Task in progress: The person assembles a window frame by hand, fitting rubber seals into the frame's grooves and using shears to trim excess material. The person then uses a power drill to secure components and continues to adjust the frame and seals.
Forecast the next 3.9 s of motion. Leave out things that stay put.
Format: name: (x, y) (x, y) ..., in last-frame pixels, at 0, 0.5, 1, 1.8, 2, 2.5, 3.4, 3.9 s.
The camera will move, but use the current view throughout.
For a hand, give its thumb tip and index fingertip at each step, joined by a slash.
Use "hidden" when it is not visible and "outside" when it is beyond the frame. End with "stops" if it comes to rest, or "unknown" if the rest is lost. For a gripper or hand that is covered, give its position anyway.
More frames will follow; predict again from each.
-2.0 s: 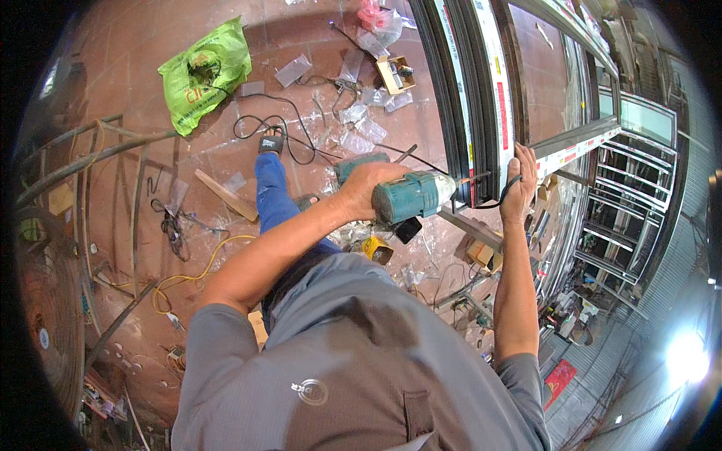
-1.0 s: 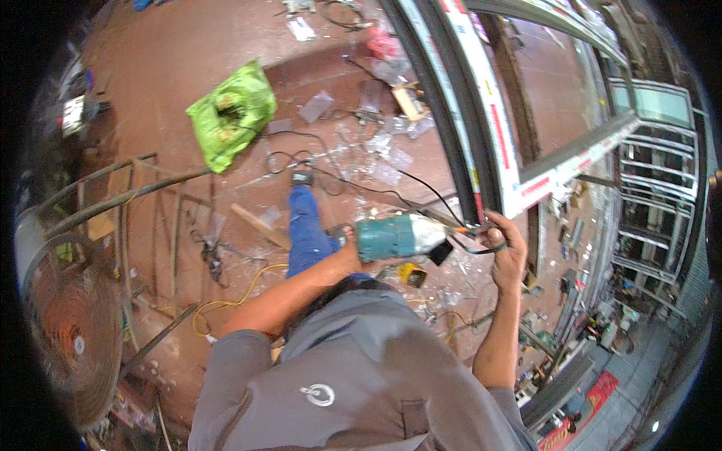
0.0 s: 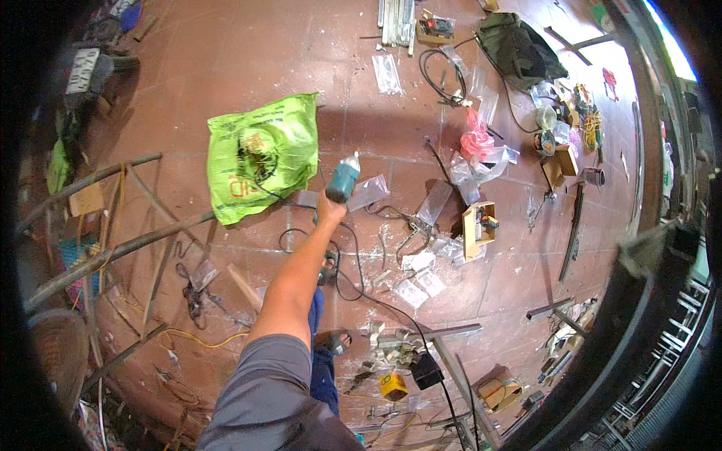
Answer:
teal corded power drill: (343, 180) (337, 188) (344, 196) stops
window sash frame with white protective film: hidden hidden (609, 335) (620, 402) (620, 402) (618, 401) (601, 376) (599, 371)
left hand: (332, 198)/(325, 191) (336, 206)/(327, 193) (394, 377)/(403, 353) outside outside outside/(560, 448) (548, 445)/(548, 448) (543, 446)/(544, 448)
right hand: outside/(551, 446) outside/(554, 448) outside outside outside outside (567, 403)/(535, 391) (519, 425)/(518, 422)

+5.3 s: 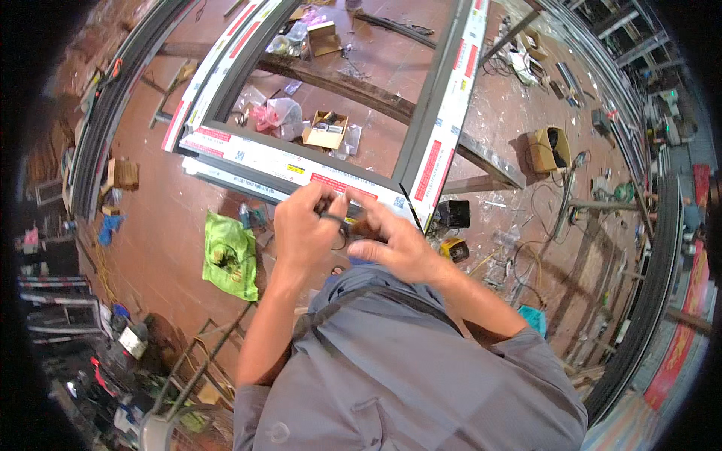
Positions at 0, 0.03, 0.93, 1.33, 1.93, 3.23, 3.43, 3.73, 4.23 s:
black rubber seal strip: (338, 223) (340, 234) (364, 272) (367, 255) (372, 251) (406, 263) (412, 261) (411, 258) (406, 247)
left hand: (336, 192)/(327, 192) (336, 206)/(326, 208) (323, 323)/(308, 327) (325, 312)/(312, 313) (350, 300)/(338, 298) (397, 278)/(398, 280) (407, 271)/(406, 267) (408, 267)/(408, 271) (404, 253)/(406, 255)
right hand: (360, 232)/(358, 218) (360, 252)/(357, 240) (423, 233)/(421, 230) (421, 250)/(420, 247) (414, 239)/(417, 244) (419, 256)/(412, 245) (419, 259)/(413, 253) (417, 256)/(418, 258) (412, 246)/(413, 250)

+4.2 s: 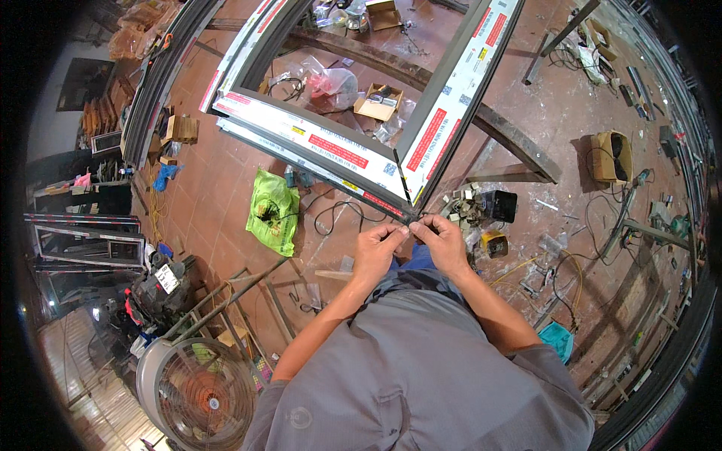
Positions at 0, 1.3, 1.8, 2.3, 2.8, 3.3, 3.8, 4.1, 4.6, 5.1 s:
black rubber seal strip: (408, 225) (411, 223) (414, 222) (414, 219) (411, 223) (402, 237) (408, 233) (423, 224) (421, 237) (415, 231)
left hand: (404, 231)/(407, 235) (407, 230)/(408, 235) (408, 225)/(409, 227) (410, 221)/(411, 231) (408, 227)/(413, 232) (389, 265)/(386, 267) (374, 281)/(373, 282) (374, 288)/(374, 286) (377, 301)/(374, 297) (375, 289)/(374, 284)
right hand: (414, 225)/(416, 231) (418, 226)/(416, 230) (424, 223)/(418, 225) (423, 216)/(424, 223) (417, 212)/(424, 217) (422, 207)/(429, 217) (446, 176)/(454, 183) (491, 90)/(499, 96) (519, 38)/(522, 39) (456, 155)/(465, 157)

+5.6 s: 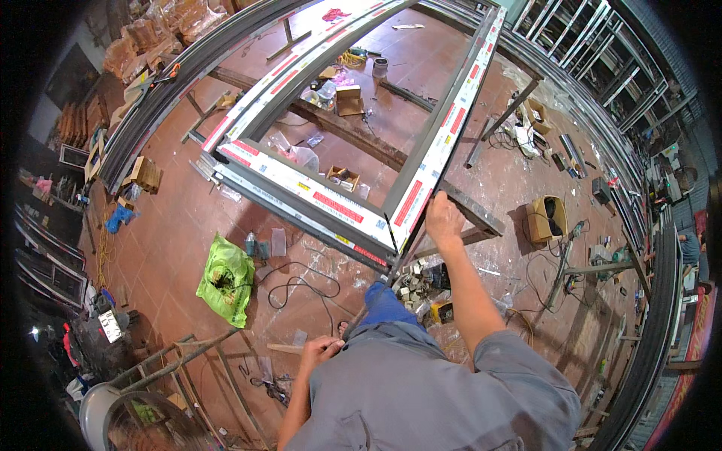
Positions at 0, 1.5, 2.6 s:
black rubber seal strip: (393, 274) (390, 291) (389, 293)
left hand: (341, 345)/(340, 342) (356, 343)/(351, 342) (336, 347)/(341, 354)
right hand: (433, 199)/(439, 202) (446, 183)/(451, 184) (435, 206)/(441, 210)

